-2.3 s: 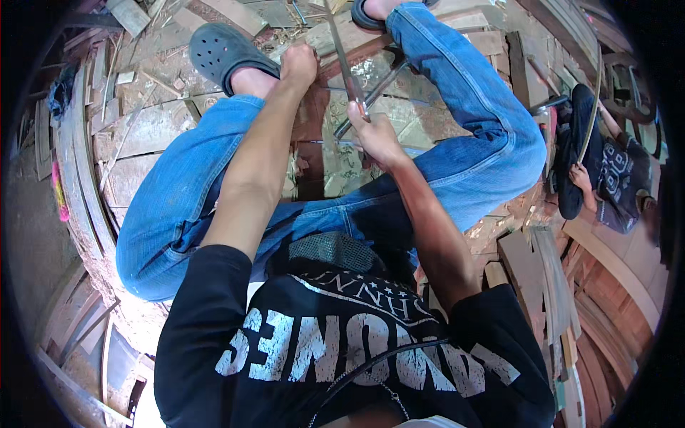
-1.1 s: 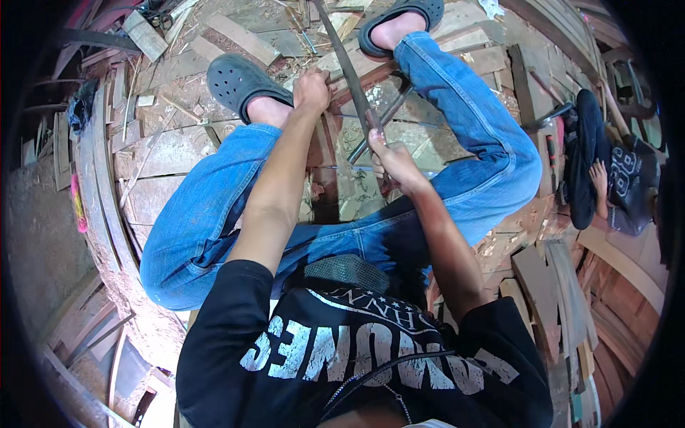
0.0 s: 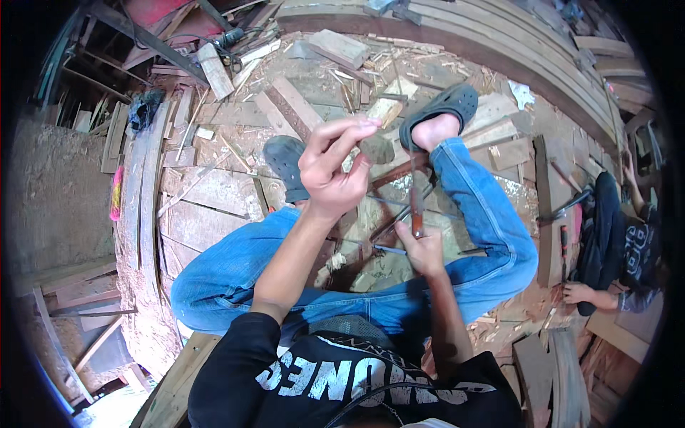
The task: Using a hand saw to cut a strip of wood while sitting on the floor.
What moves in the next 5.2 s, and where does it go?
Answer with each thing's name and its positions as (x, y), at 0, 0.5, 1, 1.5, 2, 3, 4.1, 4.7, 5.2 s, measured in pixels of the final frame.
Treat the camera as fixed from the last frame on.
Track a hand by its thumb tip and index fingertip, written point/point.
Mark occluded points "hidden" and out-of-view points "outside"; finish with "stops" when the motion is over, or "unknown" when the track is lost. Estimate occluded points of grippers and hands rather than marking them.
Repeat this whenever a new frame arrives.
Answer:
hand saw with red handle: (414, 182) (381, 174) (379, 157) (376, 155) (382, 166) stops
short wooden strip: (362, 154) (357, 168) (352, 193) (315, 219) (346, 226) outside (354, 55) (382, 61) (412, 48)
left hand: (366, 148)/(369, 126) (370, 169)/(362, 141) (344, 163)/(370, 143) (314, 168)/(335, 195) (302, 172)/(333, 193) unknown
right hand: (398, 225)/(408, 244) (384, 216)/(392, 223) (389, 222)/(392, 215) (389, 218)/(400, 210) (350, 252)/(347, 248) (483, 59)/(498, 73) (398, 104)/(416, 108) (418, 104)/(437, 97) (467, 81)/(480, 76)

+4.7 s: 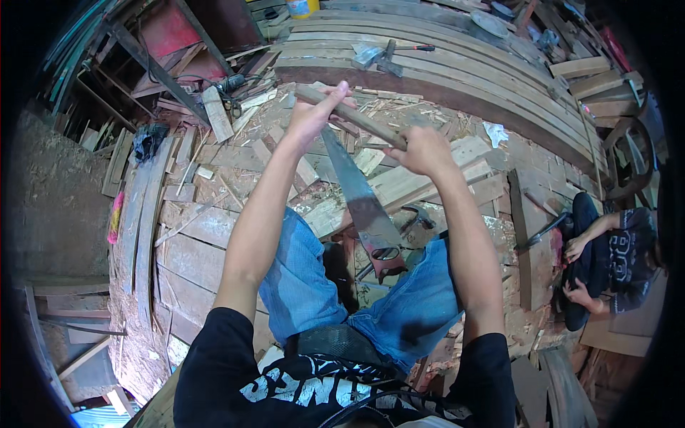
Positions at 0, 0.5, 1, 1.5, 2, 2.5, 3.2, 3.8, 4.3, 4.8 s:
short wooden strip: (359, 119) (381, 107) (371, 109) (379, 114) (428, 174) (430, 181) (410, 184) (416, 183) (408, 189) (382, 151)
left hand: (342, 83)/(349, 95) (344, 89)/(352, 84) (348, 97)/(351, 80) (353, 112)/(347, 116) (362, 135)/(356, 130) (357, 148)/(352, 137) (353, 153)/(342, 142) (353, 156)/(343, 146) (355, 158)/(345, 147) (358, 153)/(354, 136)
right hand: (389, 154)/(405, 146) (428, 131)/(440, 125) (407, 140)/(419, 136) (407, 142)/(420, 141) (434, 188)/(445, 188) (438, 201)/(448, 198) (425, 205)/(433, 203) (425, 202)/(431, 201) (419, 208)/(426, 205) (402, 173)/(413, 164)

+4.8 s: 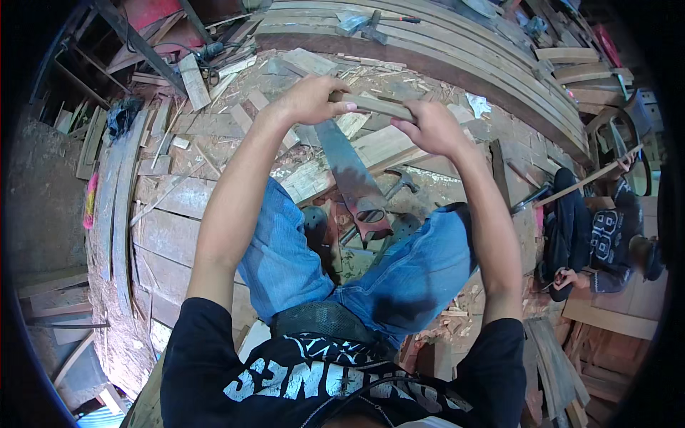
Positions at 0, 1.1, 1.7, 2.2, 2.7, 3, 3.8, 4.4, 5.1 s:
short wooden strip: (377, 106) (404, 58) (410, 60) (411, 61) (411, 61) (409, 60) (406, 57) (403, 90) (401, 96)
left hand: (353, 106)/(348, 91) (353, 59)/(342, 35) (343, 56)/(346, 33) (349, 57)/(346, 35) (350, 57)/(346, 35) (351, 56)/(345, 33) (355, 57)/(338, 29) (393, 92)/(369, 37) (380, 80)/(367, 48)
right hand: (397, 128)/(407, 121) (467, 90)/(481, 73) (469, 91)/(485, 75) (470, 91)/(486, 76) (472, 93)/(485, 78) (471, 93)/(484, 78) (468, 91)/(482, 76) (432, 127)/(440, 117) (426, 136)/(435, 131)

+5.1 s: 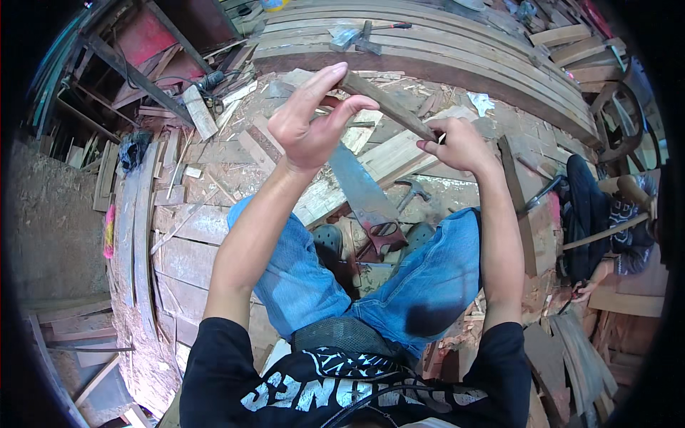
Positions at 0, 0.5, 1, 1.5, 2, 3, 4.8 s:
short wooden strip: (390, 108) (382, 108) (378, 107) (388, 112) (386, 115) (385, 105) (403, 116)
left hand: (363, 97)/(343, 68) (332, 83)/(319, 66) (334, 87)/(328, 74) (355, 101)/(344, 92) (357, 104)/(343, 99) (349, 97)/(342, 81) (376, 103)/(370, 93)
right hand: (423, 144)/(432, 137) (414, 148)/(422, 137) (387, 135)/(406, 133) (396, 134)/(408, 130) (394, 134)/(402, 125) (391, 130)/(402, 121) (401, 130)/(414, 123)

